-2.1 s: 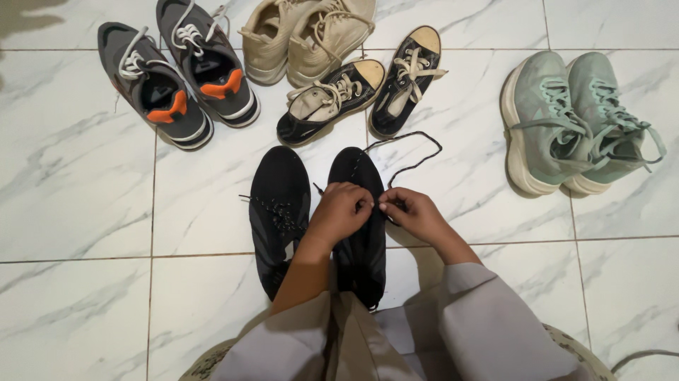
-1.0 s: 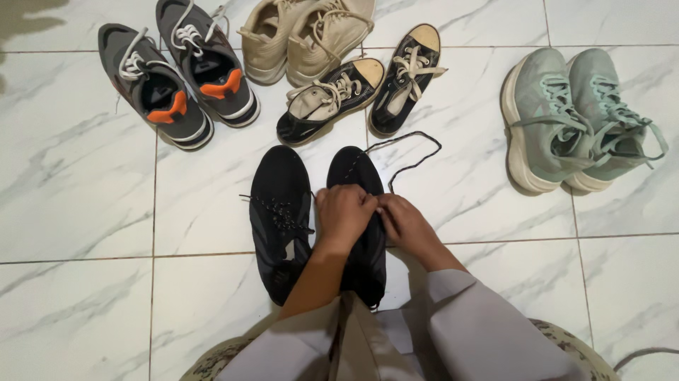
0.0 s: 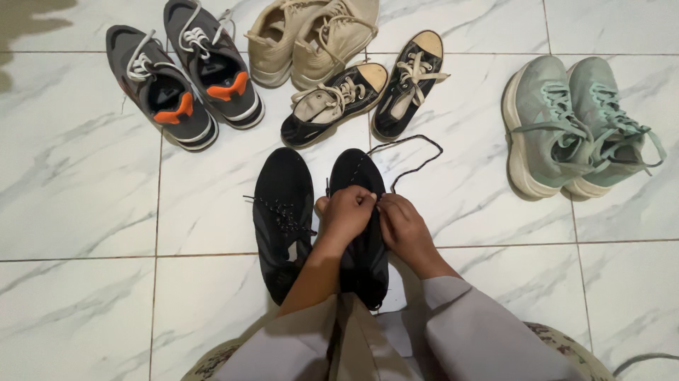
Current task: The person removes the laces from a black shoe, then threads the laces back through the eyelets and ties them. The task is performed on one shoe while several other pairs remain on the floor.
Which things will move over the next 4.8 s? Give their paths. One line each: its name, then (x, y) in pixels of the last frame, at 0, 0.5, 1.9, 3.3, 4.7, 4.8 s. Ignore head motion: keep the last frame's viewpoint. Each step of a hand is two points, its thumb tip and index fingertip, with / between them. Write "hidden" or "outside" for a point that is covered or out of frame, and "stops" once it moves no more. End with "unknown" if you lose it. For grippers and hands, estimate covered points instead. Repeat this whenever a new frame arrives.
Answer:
black sneaker: (361, 231) (360, 227) (364, 215) (361, 209) (367, 209) (367, 209)
left hand: (374, 196)/(370, 200) (379, 202)/(373, 203) (376, 181)/(371, 193) (383, 189)/(375, 184) (351, 178)/(345, 170) (360, 191)/(353, 180)
right hand: (382, 211)/(382, 201) (388, 197)/(387, 195) (392, 184)/(391, 180) (385, 185)/(385, 181) (375, 201)/(374, 185) (377, 204)/(367, 181)

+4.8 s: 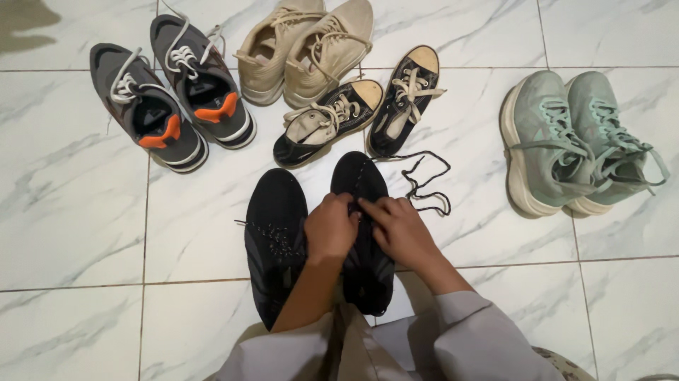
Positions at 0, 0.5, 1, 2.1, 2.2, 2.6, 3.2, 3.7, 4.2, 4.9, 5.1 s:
black sneaker: (365, 234) (366, 236) (368, 236) (354, 255) (351, 263) (375, 277) (378, 301) (371, 238) (375, 226) (365, 244) (363, 246)
black speckled shoelace: (420, 184) (422, 186) (394, 194) (426, 218) stops
black sneaker: (276, 243) (276, 243) (276, 243) (276, 243) (276, 243) (276, 243) (276, 243) (289, 241) (296, 237) (269, 244) (269, 244)
left hand: (357, 214)/(350, 202) (360, 196)/(351, 199) (290, 181)/(277, 185) (360, 282)/(370, 263) (360, 298)/(376, 283) (316, 311)/(319, 289) (334, 336)/(338, 317) (280, 245)/(260, 223) (298, 249)/(290, 217) (302, 238)/(294, 204) (371, 278)/(359, 223)
right hand: (375, 228)/(364, 205) (376, 229)/(366, 198) (384, 227)/(371, 202) (364, 263)/(358, 219) (366, 270)/(353, 232) (393, 249)/(380, 220) (447, 249)/(438, 217) (394, 254)/(391, 230) (351, 268)/(369, 227) (395, 244)/(392, 223) (375, 269)/(379, 233)

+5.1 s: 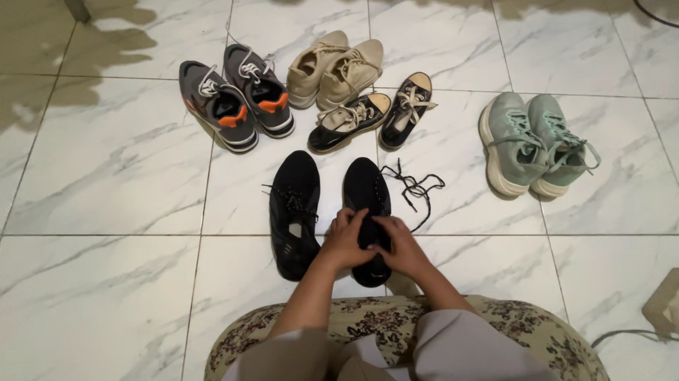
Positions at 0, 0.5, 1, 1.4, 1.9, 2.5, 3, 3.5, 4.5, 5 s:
black sneaker: (367, 220) (366, 212) (368, 214) (368, 214) (371, 215) (375, 185) (364, 210) (364, 210) (381, 246) (371, 254)
black speckled shoelace: (417, 188) (417, 188) (417, 188) (417, 188) (417, 188) (417, 188) (417, 188) (415, 185) (449, 200) (441, 207)
left hand: (373, 248)/(364, 203) (341, 219)/(341, 211) (343, 219)/(342, 204) (347, 222)/(352, 201) (350, 219)/(357, 204) (342, 219)/(345, 191) (351, 221)/(347, 199) (354, 220)/(348, 191) (362, 249)/(370, 231) (385, 232)/(378, 191)
right hand: (376, 246)/(379, 216) (381, 228)/(385, 220) (395, 224)/(399, 225) (387, 227)/(393, 204) (396, 220)/(392, 201) (404, 222)/(396, 198) (388, 216)/(383, 199) (396, 218)/(395, 208) (495, 187)/(494, 185) (383, 223)/(382, 219)

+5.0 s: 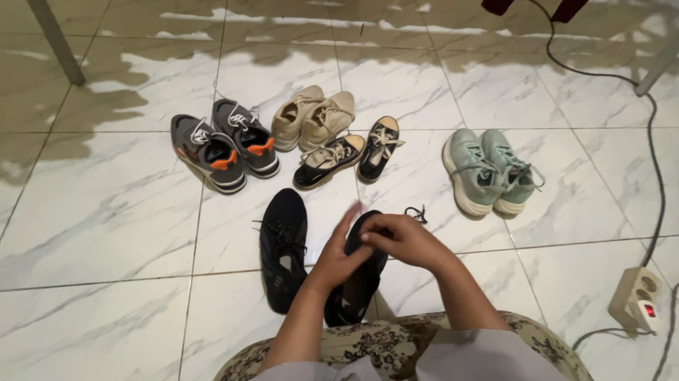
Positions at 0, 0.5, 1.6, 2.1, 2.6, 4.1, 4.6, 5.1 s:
black speckled shoelace: (414, 216) (376, 209) (475, 176) (462, 191) (444, 183) (392, 202) stops
left hand: (369, 249)/(360, 213) (314, 224)/(314, 225) (254, 223)/(252, 209) (262, 217)/(266, 209) (268, 225)/(260, 197) (332, 242)/(328, 231) (342, 240)/(344, 233) (358, 258)/(348, 244)
right hand: (367, 239)/(366, 236) (448, 197)/(443, 196) unknown

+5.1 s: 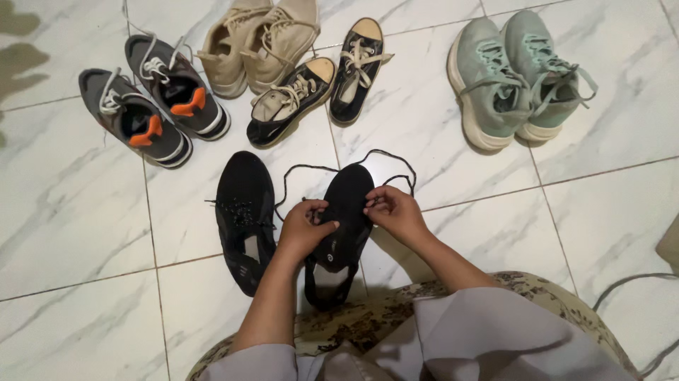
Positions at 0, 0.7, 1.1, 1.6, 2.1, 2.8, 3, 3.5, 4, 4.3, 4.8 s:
black speckled shoelace: (363, 159) (359, 160) (360, 162) (357, 165) (354, 169) (349, 170) stops
right hand: (368, 211)/(368, 201) (369, 216)/(366, 204) (371, 212)/(370, 202) (368, 210)/(369, 198) (359, 213)/(359, 200) (354, 211)/(347, 203) (358, 214)/(352, 202) (358, 217)/(354, 203) (352, 215)/(349, 197) (352, 214)/(349, 206) (349, 213)/(349, 205)

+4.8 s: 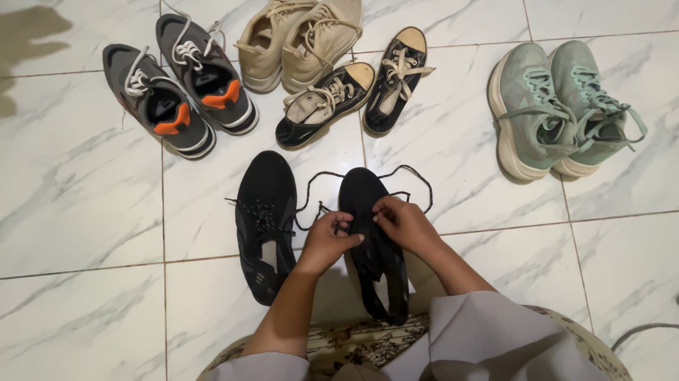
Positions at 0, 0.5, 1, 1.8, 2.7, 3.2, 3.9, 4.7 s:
black speckled shoelace: (380, 176) (379, 176) (379, 176) (375, 179) (371, 180) (370, 183) (363, 191) (362, 189)
left hand: (362, 240)/(352, 220) (360, 239)/(351, 219) (361, 229)/(351, 220) (362, 227)/(360, 219) (358, 230)/(352, 230) (346, 223)/(345, 229) (358, 211)/(364, 207) (349, 211)/(352, 193)
right hand: (377, 219)/(376, 211) (384, 230)/(380, 222) (384, 225)/(382, 223) (378, 226)/(377, 220) (367, 240)/(362, 220) (383, 231)/(378, 213) (384, 242)/(384, 240) (383, 216)/(387, 213)

